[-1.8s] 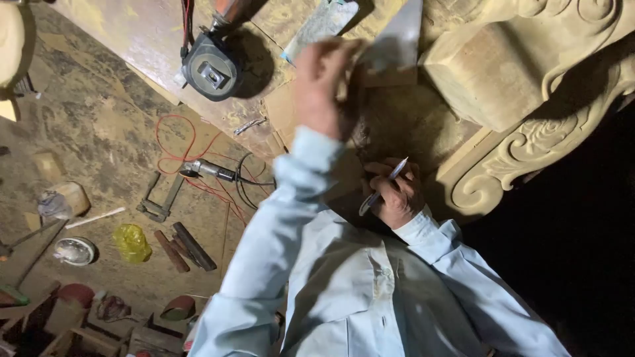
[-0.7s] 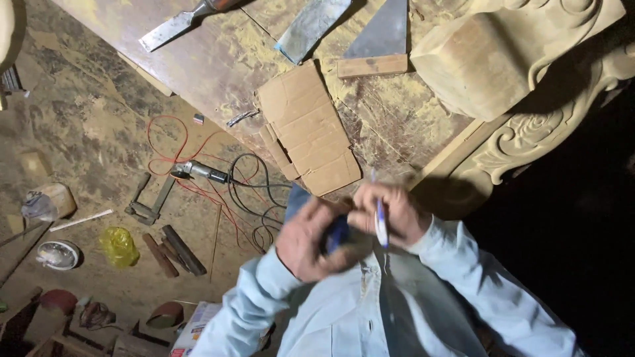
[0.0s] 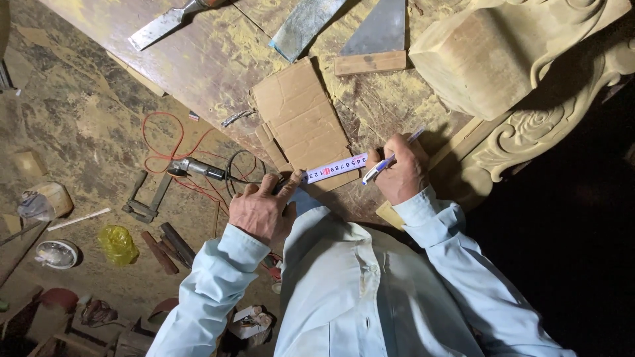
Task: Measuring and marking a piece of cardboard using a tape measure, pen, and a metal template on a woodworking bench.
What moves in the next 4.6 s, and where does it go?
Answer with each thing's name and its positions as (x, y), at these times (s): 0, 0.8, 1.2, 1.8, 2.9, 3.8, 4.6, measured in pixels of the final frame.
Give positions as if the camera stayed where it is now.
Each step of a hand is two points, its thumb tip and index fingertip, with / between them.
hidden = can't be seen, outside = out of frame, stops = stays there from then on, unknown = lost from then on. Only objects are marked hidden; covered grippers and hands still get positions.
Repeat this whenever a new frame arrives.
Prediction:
blue and white pen: (390, 159) (367, 142) (395, 159) (383, 156) (373, 158) (380, 162) (373, 170)
right hand: (373, 153)/(391, 164) (338, 147)/(369, 148) (361, 141)/(364, 146) (353, 149)/(348, 145) (345, 151)/(341, 149) (351, 156)/(352, 154) (349, 161)/(346, 165)

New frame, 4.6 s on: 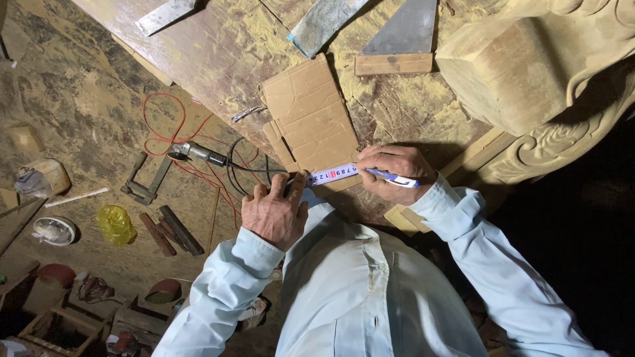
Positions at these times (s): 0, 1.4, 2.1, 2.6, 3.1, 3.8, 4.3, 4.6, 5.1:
left hand: (304, 209)/(304, 173) (305, 209)/(304, 174) (307, 219)/(306, 185) stops

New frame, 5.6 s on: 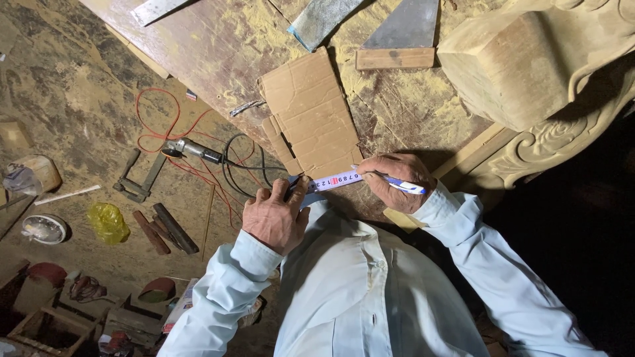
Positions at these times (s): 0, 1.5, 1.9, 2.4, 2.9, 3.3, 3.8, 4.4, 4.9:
grey tape measure: (296, 185) (295, 186) (295, 186) (294, 185) (295, 185) (295, 185) (295, 185) (279, 233) (199, 44)
blue and white pen: (392, 180) (389, 182) (393, 177) (397, 173) (394, 175) (391, 180) (390, 180) (447, 158) (391, 77)
triangular metal template with wooden base: (403, 36) (403, 36) (403, 36) (403, 36) (403, 36) (403, 36) (403, 36) (403, 36) (415, 31)
left hand: (307, 214)/(307, 178) (307, 214)/(307, 180) (308, 212)/(307, 179) (308, 214)/(306, 180) (308, 213)/(307, 180) (308, 214)/(307, 179) (308, 214)/(307, 179) (290, 249)/(298, 225) (244, 38)/outside
right hand: (366, 172)/(361, 173) (368, 177)/(362, 176) (366, 173)/(362, 173) (368, 169)/(364, 169) (366, 172)/(363, 171) (366, 175)/(361, 175) (367, 175)/(362, 174) (421, 138)/(411, 129) (402, 74)/(387, 76)

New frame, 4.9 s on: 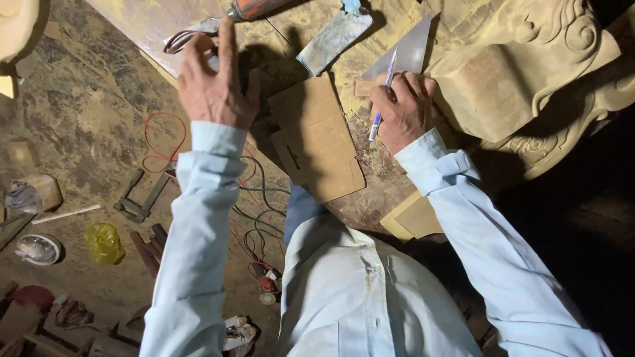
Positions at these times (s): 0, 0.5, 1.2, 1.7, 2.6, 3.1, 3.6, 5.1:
blue and white pen: (383, 97) (337, 214) (354, 200) (388, 183) (367, 158) (359, 182) (334, 192) (342, 180)
brown cardboard piece: (316, 137) (316, 137) (306, 142) (343, 144) (338, 163) (325, 193) (319, 189) (332, 174)
triangular metal template with wooden base: (402, 61) (344, 180) (311, 194) (324, 205) (310, 220) (295, 205) (297, 198) (286, 201)
left hand: (258, 66)/(222, 20) (341, 211)/(344, 218) (296, 205)/(293, 208) (312, 215)/(311, 211) (307, 235)/(303, 230) (285, 211)/(286, 208) (287, 196)/(286, 187) (282, 202)/(271, 196)
right hand: (391, 95)/(379, 96) (331, 216)/(329, 223) (344, 196)/(349, 207) (363, 168)/(381, 180) (336, 172)/(361, 156) (331, 195)/(359, 188) (331, 193)/(327, 195) (327, 200)/(333, 182)

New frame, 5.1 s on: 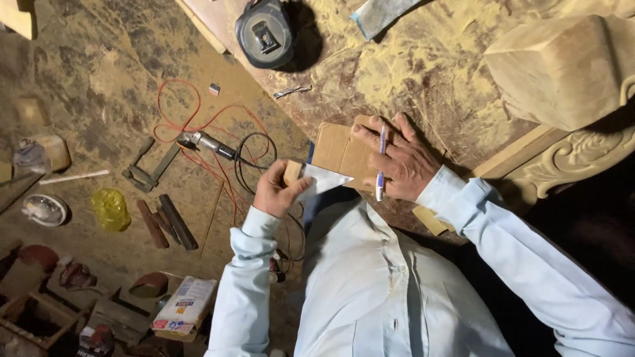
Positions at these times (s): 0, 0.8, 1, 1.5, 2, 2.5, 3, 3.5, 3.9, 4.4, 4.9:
blue and white pen: (381, 162) (391, 157) (390, 157) (390, 156) (390, 156) (391, 156) (412, 175) (371, 182) (375, 188) (370, 185) (405, 193)
brown cardboard piece: (372, 154) (388, 152) stops
triangular metal template with wooden base: (314, 179) (332, 183) (332, 183) (332, 183) (333, 182) (333, 181) (336, 181) (330, 180) (331, 182) stops
left hand: (311, 180)/(299, 172) (331, 185)/(322, 177) (330, 185)/(322, 177) (330, 186)/(321, 178) (333, 180)/(323, 171) stops
right hand: (362, 181)/(371, 163) (359, 176)/(378, 158) (359, 175)/(378, 157) (360, 173)/(379, 157) (360, 173)/(379, 156) (360, 172)/(379, 157) (390, 171)/(382, 156) (350, 176)/(344, 169) (351, 179)/(347, 174) (347, 178)/(340, 171) (383, 185)/(374, 179)

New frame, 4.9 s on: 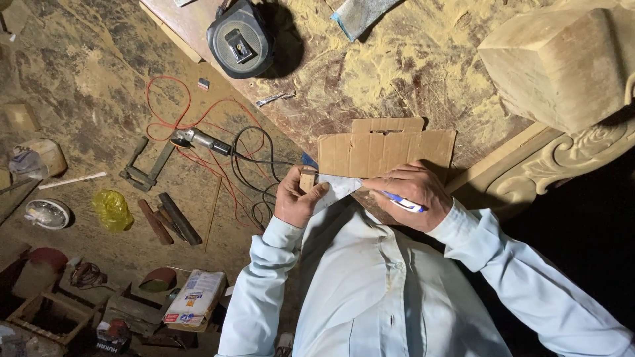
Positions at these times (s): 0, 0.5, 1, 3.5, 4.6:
blue and white pen: (399, 200) (361, 191) (397, 199) outside (419, 204)
brown cardboard piece: (385, 151) (385, 151) (385, 151) (385, 151) (401, 139)
triangular metal template with wooden base: (328, 185) (322, 185) (327, 185) (280, 125) (351, 78)
left hand: (328, 184)/(317, 176) (327, 184)/(317, 177) (326, 183)/(316, 176) (258, 132)/(246, 134) (342, 165)/(338, 154)
right hand: (376, 193)/(366, 187) (338, 186)/(329, 180) (375, 192)/(359, 187) (390, 348)/(381, 324) (405, 193)/(410, 204)

